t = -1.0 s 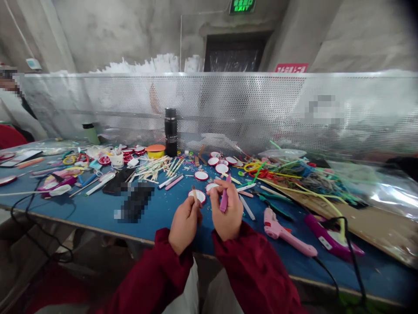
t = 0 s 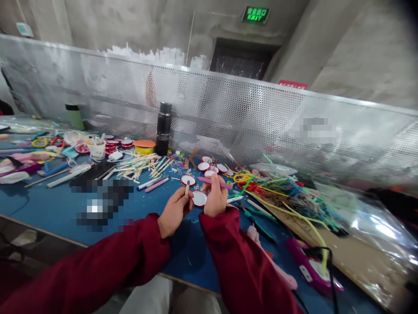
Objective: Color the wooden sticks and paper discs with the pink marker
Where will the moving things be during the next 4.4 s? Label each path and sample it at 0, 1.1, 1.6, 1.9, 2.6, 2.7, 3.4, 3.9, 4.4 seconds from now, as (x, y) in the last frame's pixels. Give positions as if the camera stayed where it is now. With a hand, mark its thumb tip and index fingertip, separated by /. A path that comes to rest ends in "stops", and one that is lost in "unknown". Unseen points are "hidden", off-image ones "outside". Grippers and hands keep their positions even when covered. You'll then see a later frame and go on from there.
pink marker: (216, 182) (208, 187) stops
small wooden stick: (187, 188) (189, 196) stops
right hand: (216, 172)/(207, 179) (204, 177)/(202, 188) stops

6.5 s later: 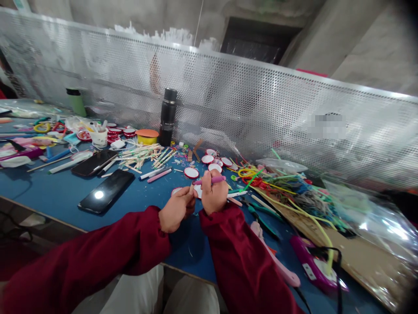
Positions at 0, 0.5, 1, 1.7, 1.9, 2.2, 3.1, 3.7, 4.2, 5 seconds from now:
pink marker: (211, 181) (210, 181) (209, 181) (209, 180) (212, 181) (213, 181) (201, 181) (201, 181) (200, 182) (203, 181)
small wooden stick: (191, 188) (191, 188) (191, 188) (191, 188) (183, 186) (174, 184) (169, 188) (168, 186) (169, 190) (171, 189)
right hand: (207, 171)/(205, 182) (206, 171)/(203, 182) (206, 171)/(204, 183) (207, 171)/(205, 183) (211, 171)/(207, 181) (209, 173)/(206, 175) (196, 175)/(195, 183) (194, 177)/(192, 177) (194, 177)/(193, 177) (197, 177)/(198, 180)

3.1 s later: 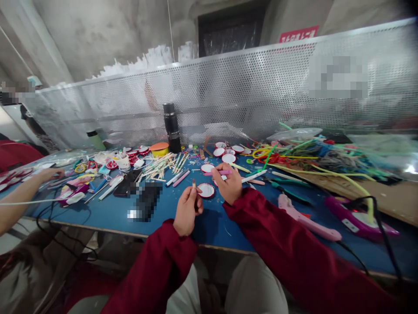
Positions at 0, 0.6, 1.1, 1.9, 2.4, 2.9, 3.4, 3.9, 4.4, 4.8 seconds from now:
small wooden stick: (194, 187) (193, 185) (194, 188) (196, 187) (197, 186) (195, 187) (196, 187) (198, 189) (201, 191) (202, 192)
left hand: (198, 187)/(200, 193) (199, 189)/(198, 194) (199, 188)/(200, 195) (199, 190)/(203, 195) (200, 190)/(203, 196) (201, 190)/(202, 197) (202, 190)/(202, 198) (204, 191)/(204, 199) (207, 192)/(206, 201) (210, 193)/(208, 202)

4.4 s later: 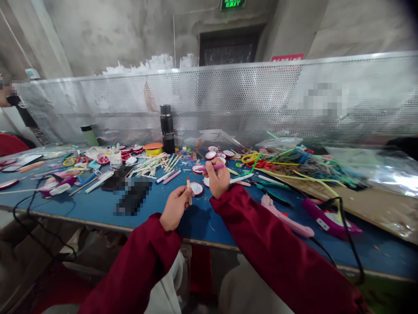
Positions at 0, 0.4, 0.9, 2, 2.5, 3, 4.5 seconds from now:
pink marker: (211, 166) (210, 168) (207, 174) (205, 176) stops
right hand: (208, 161)/(207, 168) (206, 162)/(205, 168) (202, 167)/(205, 175) (200, 170)/(204, 179) stops

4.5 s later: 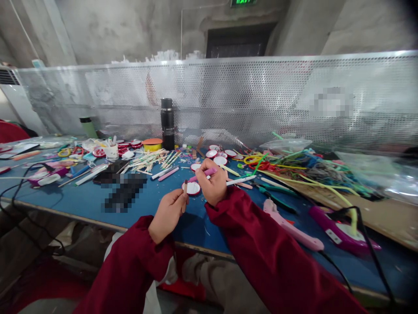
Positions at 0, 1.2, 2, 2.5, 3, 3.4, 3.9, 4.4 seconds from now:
pink marker: (202, 175) (203, 174) (202, 172) (209, 165) (203, 168) (207, 165) (206, 169) (206, 173)
right hand: (198, 168)/(202, 177) (199, 166)/(203, 175) (199, 165)/(202, 174) (202, 160)/(200, 164) (198, 164)/(204, 168) (203, 158)/(203, 164) (196, 168)/(203, 171) (200, 171)/(204, 174)

